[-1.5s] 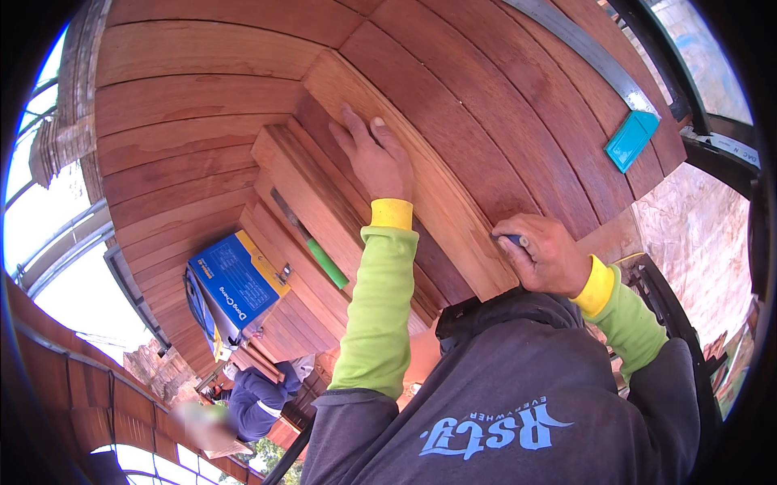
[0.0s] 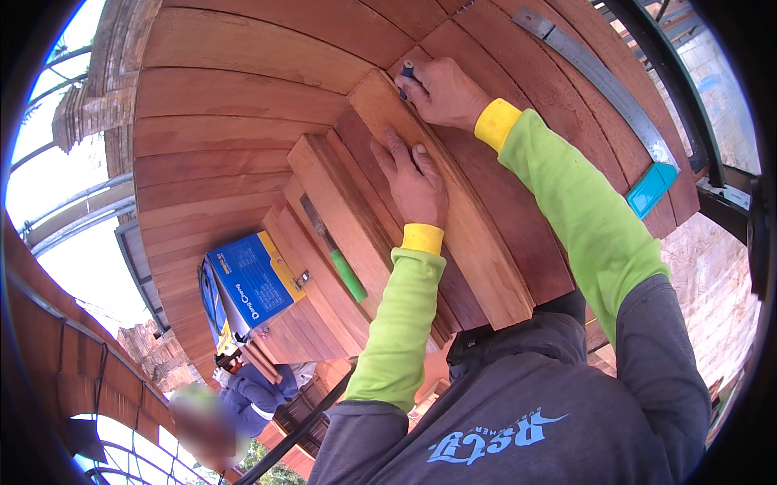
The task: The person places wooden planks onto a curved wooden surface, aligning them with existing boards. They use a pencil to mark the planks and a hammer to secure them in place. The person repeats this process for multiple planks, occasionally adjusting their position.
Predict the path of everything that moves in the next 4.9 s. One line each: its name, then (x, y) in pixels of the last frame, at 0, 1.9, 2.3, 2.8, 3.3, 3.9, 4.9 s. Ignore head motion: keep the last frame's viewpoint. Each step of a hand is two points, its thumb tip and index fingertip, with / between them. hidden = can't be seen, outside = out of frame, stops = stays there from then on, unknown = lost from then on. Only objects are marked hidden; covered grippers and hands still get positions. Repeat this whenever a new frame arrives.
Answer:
dark blue pencil: (406, 78) (494, 199) (382, 42) (537, 279) (586, 333) (622, 313) hidden
smooth tapered wooden plank: (452, 200) (449, 196) (451, 199) (454, 204) (459, 189) (557, 246) (565, 223)
light wooden plank with rough grain: hidden hidden hidden hidden hidden (433, 175) (446, 205)
left hand: (418, 146)/(387, 127) (419, 146)/(388, 126) (422, 146)/(388, 125) (419, 143)/(386, 122) (439, 131)/(373, 120) (524, 150)/(453, 133) (506, 275)/(474, 270)
right hand: (399, 83)/(411, 85) (485, 204)/(494, 202) (372, 50)/(382, 50) (529, 282)/(531, 279) (580, 329)/(576, 318) (602, 312)/(601, 311) (618, 245)/(612, 263)

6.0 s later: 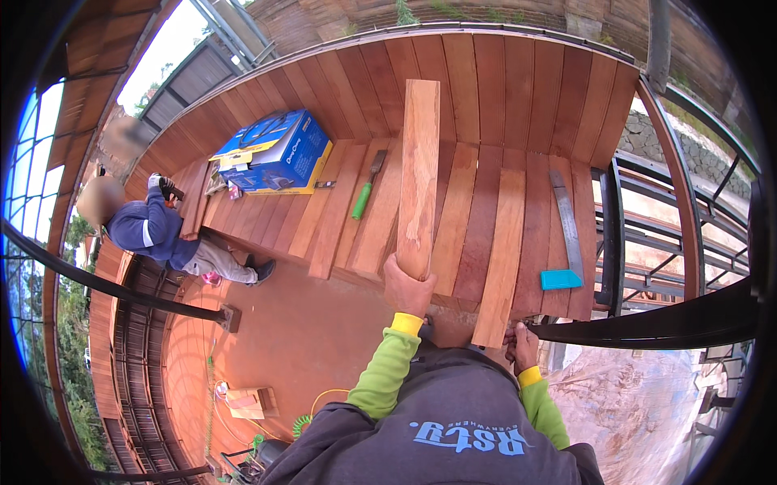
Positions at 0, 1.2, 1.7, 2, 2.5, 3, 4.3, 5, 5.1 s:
light wooden plank with rough grain: (419, 176) (335, 217) (341, 206) (344, 206) (347, 206) (349, 205) (346, 211) stops
left hand: (430, 272)/(395, 254) (346, 289)/(318, 276) (333, 266)/(313, 254) (339, 265)/(318, 252) (344, 264)/(322, 250) (345, 265)/(322, 252) (343, 275)/(319, 264) stops
right hand: (520, 321)/(508, 335) (512, 336)/(507, 341) (506, 350)/(492, 361) (499, 355)/(484, 366) (491, 353)/(477, 364) (488, 355)/(474, 366) (481, 354)/(468, 364) (484, 355)/(475, 366) (484, 353)/(475, 365)

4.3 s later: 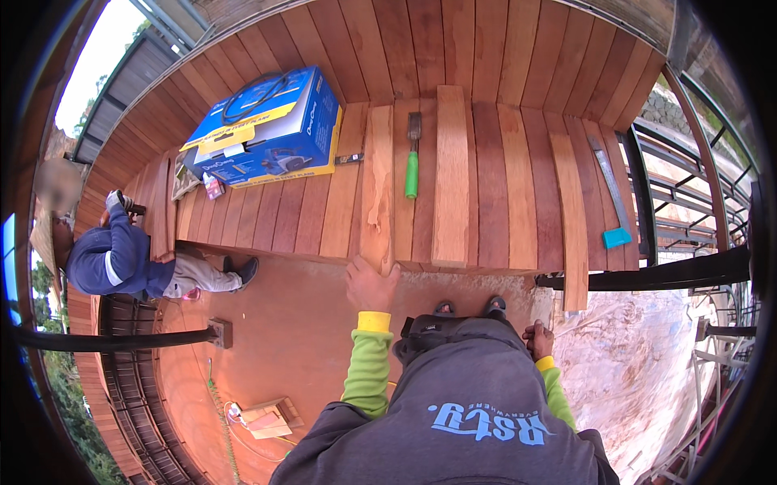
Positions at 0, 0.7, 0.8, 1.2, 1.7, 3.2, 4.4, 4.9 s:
plain light wooden plank: (452, 173) (452, 173) (452, 173) (452, 173) (452, 173) (445, 158) (533, 176) (537, 177)
left hand: (396, 268)/(361, 260) (400, 271)/(361, 263) (400, 270)/(362, 263) (397, 268)/(357, 257) (470, 227)/(434, 211) (450, 223)/(415, 214) (536, 237)/(502, 219) (545, 235)/(514, 218)
right hand: (540, 318)/(527, 330) (540, 317)/(531, 330) (540, 316)/(531, 329) (548, 314)/(540, 326) (587, 315)/(575, 318) (564, 301)/(560, 312) (567, 291)/(564, 308) (568, 291)/(563, 306)

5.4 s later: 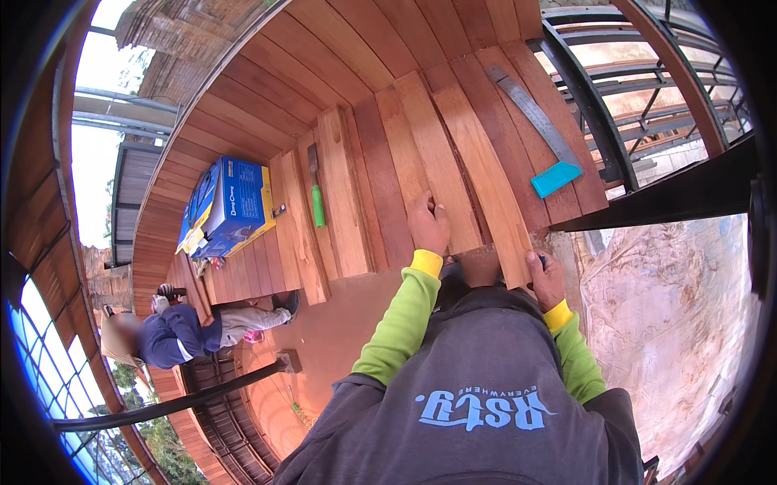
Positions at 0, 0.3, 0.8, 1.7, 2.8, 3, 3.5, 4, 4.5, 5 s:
dark blue pencil: (541, 261) (541, 262) (543, 263) (478, 234) (487, 251) stops
smooth tapered wooden plank: (488, 182) (489, 180) (489, 182) (435, 161) (440, 165) stops
left hand: (440, 205)/(430, 193) (456, 241)/(435, 212) (464, 251)/(440, 215) (425, 171)/(425, 171) (421, 166)/(420, 166) (426, 179)/(422, 173) (436, 185)/(431, 183) (434, 184)/(434, 184) stops
right hand: (530, 252)/(530, 269) (529, 254)/(529, 271) (531, 254)/(529, 273) (465, 225)/(470, 246) (469, 251)/(488, 250) stops

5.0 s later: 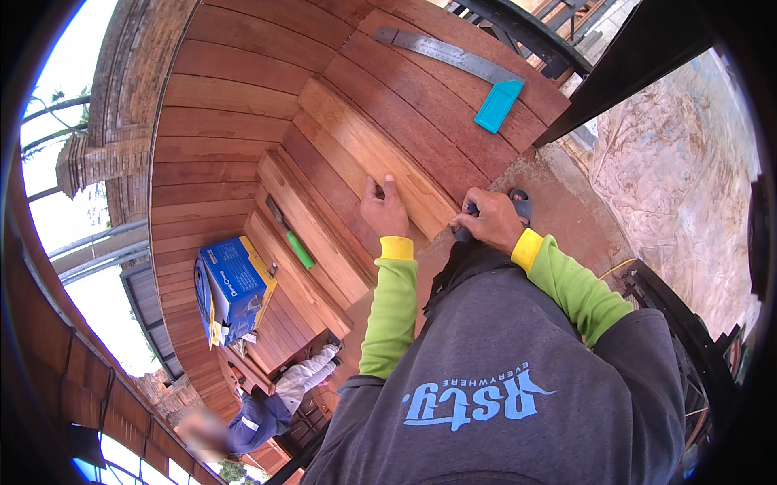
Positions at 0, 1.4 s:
right hand: (454, 223)/(470, 209) (455, 226)/(454, 199)

